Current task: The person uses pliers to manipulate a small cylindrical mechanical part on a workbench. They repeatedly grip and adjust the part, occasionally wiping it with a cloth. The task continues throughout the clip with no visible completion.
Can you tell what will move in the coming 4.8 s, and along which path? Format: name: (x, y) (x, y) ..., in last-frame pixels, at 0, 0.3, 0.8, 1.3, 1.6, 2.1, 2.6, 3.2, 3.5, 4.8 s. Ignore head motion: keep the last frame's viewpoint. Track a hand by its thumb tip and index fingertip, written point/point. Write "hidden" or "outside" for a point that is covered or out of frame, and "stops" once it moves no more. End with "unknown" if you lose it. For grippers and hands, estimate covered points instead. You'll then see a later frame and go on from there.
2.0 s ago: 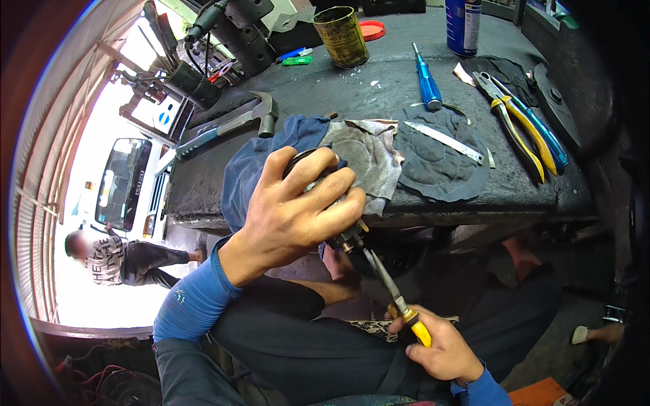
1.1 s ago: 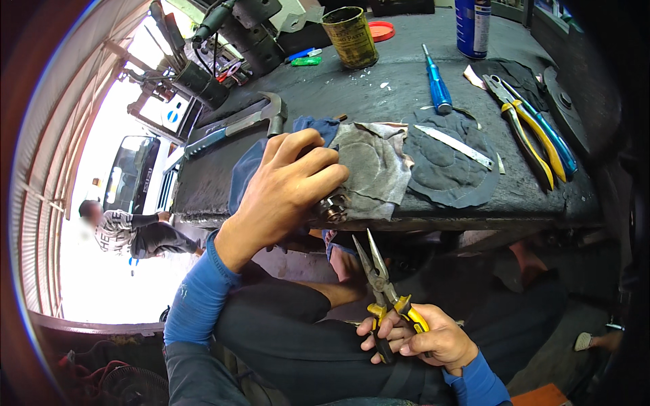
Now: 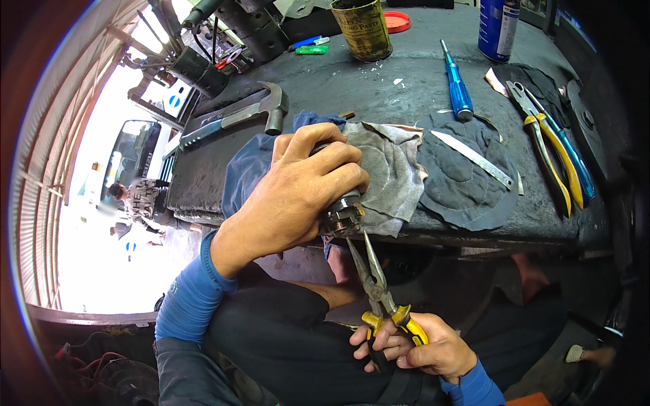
yellow-handled needle-nose pliers: (381, 297) (377, 288) (378, 286) (396, 281) (390, 300) (380, 284) (381, 285) (383, 297) (380, 285) (382, 278)
right hand: (400, 359)/(372, 338) (396, 356)/(371, 334) (398, 355)/(374, 333) (406, 329)/(409, 306) (396, 364)/(381, 339) (396, 353)/(370, 328) (395, 349)/(382, 330) (385, 353)/(371, 325) (393, 354)/(367, 326) (395, 350)/(375, 326)

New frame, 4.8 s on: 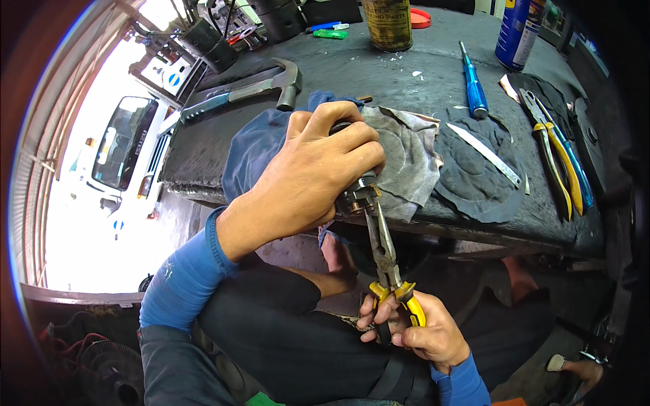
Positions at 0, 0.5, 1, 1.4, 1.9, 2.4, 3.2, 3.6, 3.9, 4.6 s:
right hand: (396, 341)/(378, 315) (396, 316)/(397, 292) (393, 347)/(377, 318) (410, 340)/(386, 314) (416, 336)/(393, 314) (410, 332)/(396, 309) (405, 339)/(380, 309) (410, 340)/(386, 314) (400, 309)/(403, 282) (395, 340)/(377, 307)

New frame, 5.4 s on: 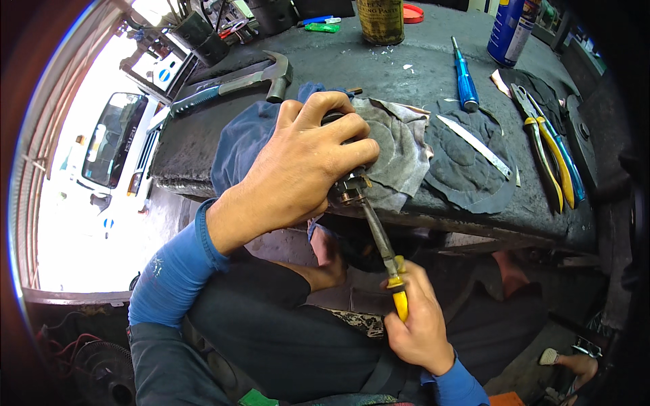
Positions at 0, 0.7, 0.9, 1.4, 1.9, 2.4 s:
right hand: (392, 316)/(388, 286) (389, 334)/(373, 306) (388, 334)/(372, 306) (391, 315)/(391, 284) (388, 334)/(371, 301) (385, 332)/(370, 307)

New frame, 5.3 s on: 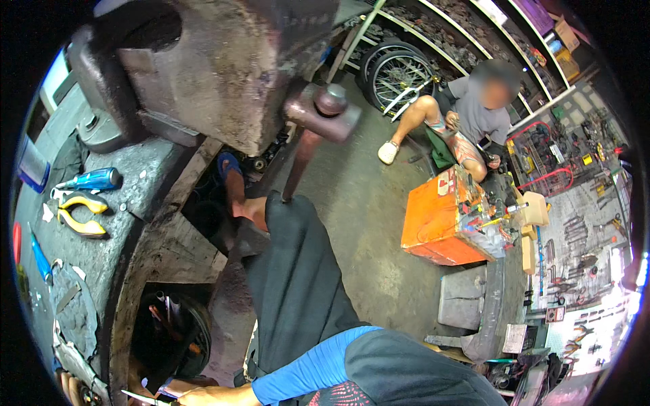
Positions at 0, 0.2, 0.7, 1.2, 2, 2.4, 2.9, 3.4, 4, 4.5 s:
yellow-handled needle-nose pliers: (157, 402) outside (159, 388) (151, 388) (148, 388) (160, 371) (164, 384) (146, 388) (156, 364) (129, 346)
cylindrical metal starter solenoid: hidden outside (89, 378) (88, 374) (89, 373) (88, 371) (87, 369) (87, 371) (88, 368) (83, 355)
right hand: outside outside outside outside outside (201, 392)/(181, 385) outside/(189, 404) outside (198, 381)/(172, 372) (181, 360)/(155, 356)

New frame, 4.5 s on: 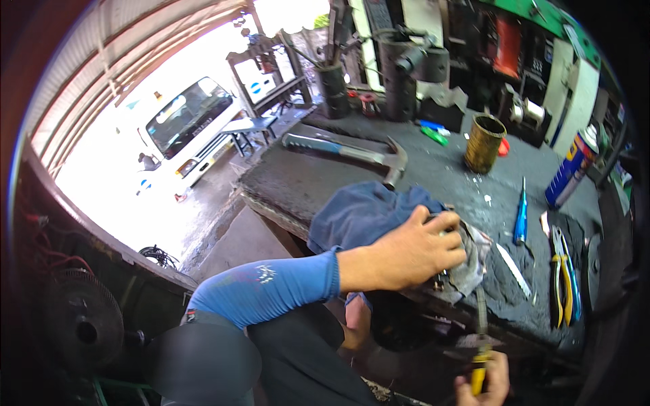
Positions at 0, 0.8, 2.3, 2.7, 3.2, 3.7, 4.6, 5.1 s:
yellow-handled needle-nose pliers: (482, 339) (557, 282) stops
cylindrical metal starter solenoid: (443, 254) (458, 252) (463, 228) (465, 236) (457, 242) (454, 243) (447, 241) (453, 241)
left hand: (434, 264)/(451, 257) (445, 263)/(468, 247) (469, 262)/(469, 216) (466, 271)/(466, 222) (451, 274)/(458, 229) (453, 274)/(456, 229) (447, 276)/(453, 225) (450, 279)/(457, 230)
right hand: (462, 379)/(473, 362) (564, 300)/(573, 284) outside/(470, 399) outside (438, 360)/(422, 363) (438, 353)/(430, 355) (396, 356)/(411, 339) (406, 342)/(409, 359)

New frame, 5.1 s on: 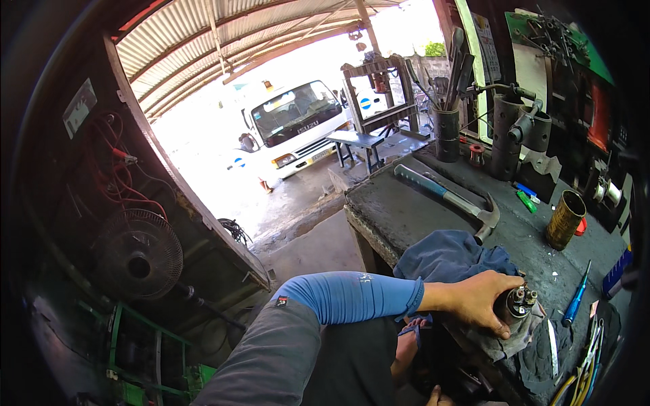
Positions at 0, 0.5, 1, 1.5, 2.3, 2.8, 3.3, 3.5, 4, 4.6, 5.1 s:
right hand: (435, 386)/(429, 403) (434, 387)/(431, 398) (434, 388)/(432, 397) (431, 389)/(430, 396) (430, 388)/(430, 397) (419, 389)/(436, 384) (412, 391)/(437, 381) (415, 391)/(440, 380) (424, 391)/(452, 377) (420, 390)/(450, 372) (416, 390)/(436, 378)

